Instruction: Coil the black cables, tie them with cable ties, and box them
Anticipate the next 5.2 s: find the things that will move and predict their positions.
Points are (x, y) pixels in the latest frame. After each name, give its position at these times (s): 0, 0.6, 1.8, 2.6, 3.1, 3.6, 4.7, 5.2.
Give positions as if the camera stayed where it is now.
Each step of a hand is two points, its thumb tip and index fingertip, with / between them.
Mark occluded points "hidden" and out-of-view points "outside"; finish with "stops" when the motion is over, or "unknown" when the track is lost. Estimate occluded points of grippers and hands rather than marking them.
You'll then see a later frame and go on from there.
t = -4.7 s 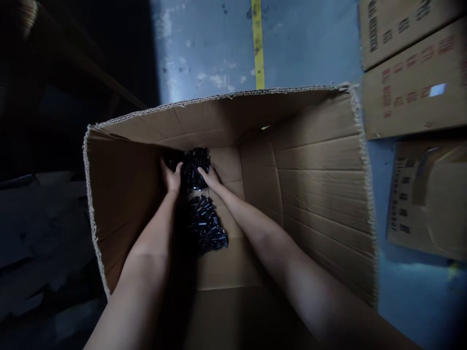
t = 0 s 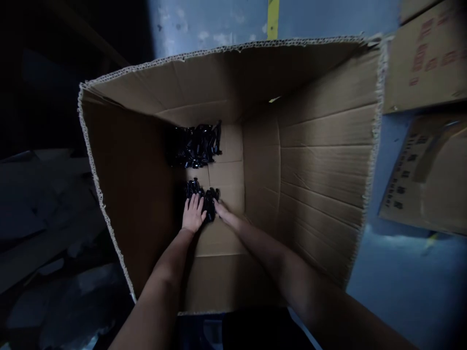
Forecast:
left hand: (207, 211)/(206, 196) (206, 232)/(203, 214) unknown

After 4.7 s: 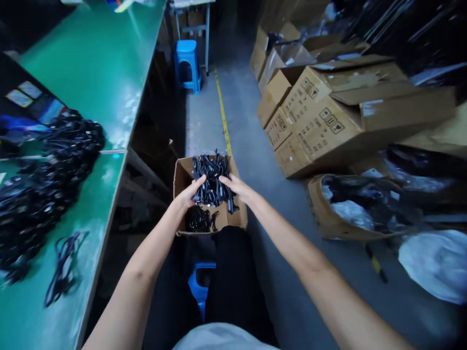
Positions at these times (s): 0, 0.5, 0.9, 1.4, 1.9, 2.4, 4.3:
bunch of coiled black cables: (212, 180) (215, 185) (218, 186) (217, 185) (218, 186) (217, 184) (218, 188)
left hand: (206, 174)/(209, 177) (213, 179)/(210, 182) (217, 182)/(211, 183) (221, 188)/(216, 182) (218, 195)/(218, 188) (219, 189)/(216, 183) (206, 203)/(207, 203)

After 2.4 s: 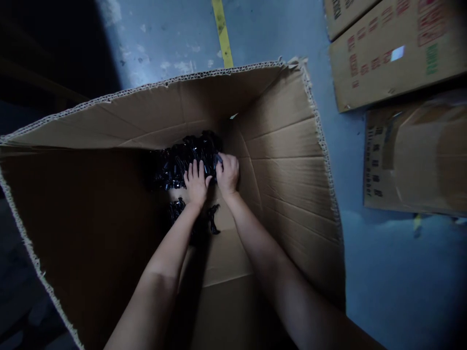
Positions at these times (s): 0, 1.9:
left hand: (210, 175)/(202, 161) (187, 256)/(189, 248)
right hand: (220, 163)/(217, 154) (218, 191)/(221, 186)

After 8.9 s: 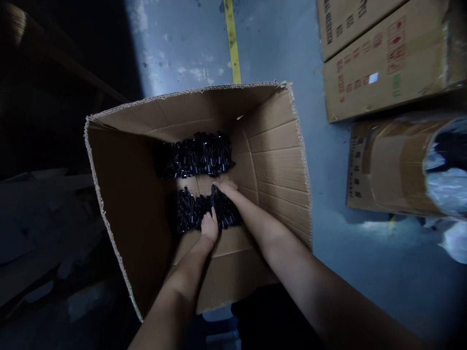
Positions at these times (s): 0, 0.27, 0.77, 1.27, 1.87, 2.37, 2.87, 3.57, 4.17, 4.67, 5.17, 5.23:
left hand: (215, 224)/(212, 208) (212, 229)/(215, 212) (218, 257)/(216, 242) unknown

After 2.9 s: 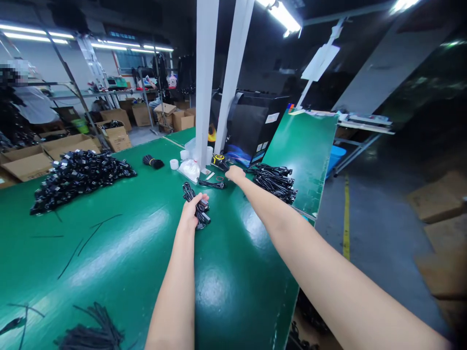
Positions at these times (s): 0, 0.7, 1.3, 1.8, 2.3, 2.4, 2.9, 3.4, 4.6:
bunch of coiled black cables: (275, 183) (273, 189) (272, 197) (286, 213) (266, 251) (263, 254) (311, 281) (431, 339) (299, 283)
single coiled black cable: (197, 206) (265, 215) hidden hidden hidden hidden hidden hidden hidden
single coiled black cable: (225, 168) (267, 159) hidden hidden hidden hidden hidden hidden hidden
left hand: (202, 194)/(202, 196) (268, 205)/(267, 206) (270, 201)/(275, 202) (279, 207)/(285, 213) (258, 238)/(258, 244) (257, 244)/(259, 250) (318, 278)/(326, 286) (428, 320)/(427, 327) (296, 270)/(289, 261)
right hand: (218, 175)/(220, 172) (272, 163)/(277, 162) (277, 176)/(279, 181) (302, 194)/(302, 206) (300, 239)/(304, 251) (299, 244)/(304, 257) (381, 292)/(394, 307) outside (314, 292)/(320, 293)

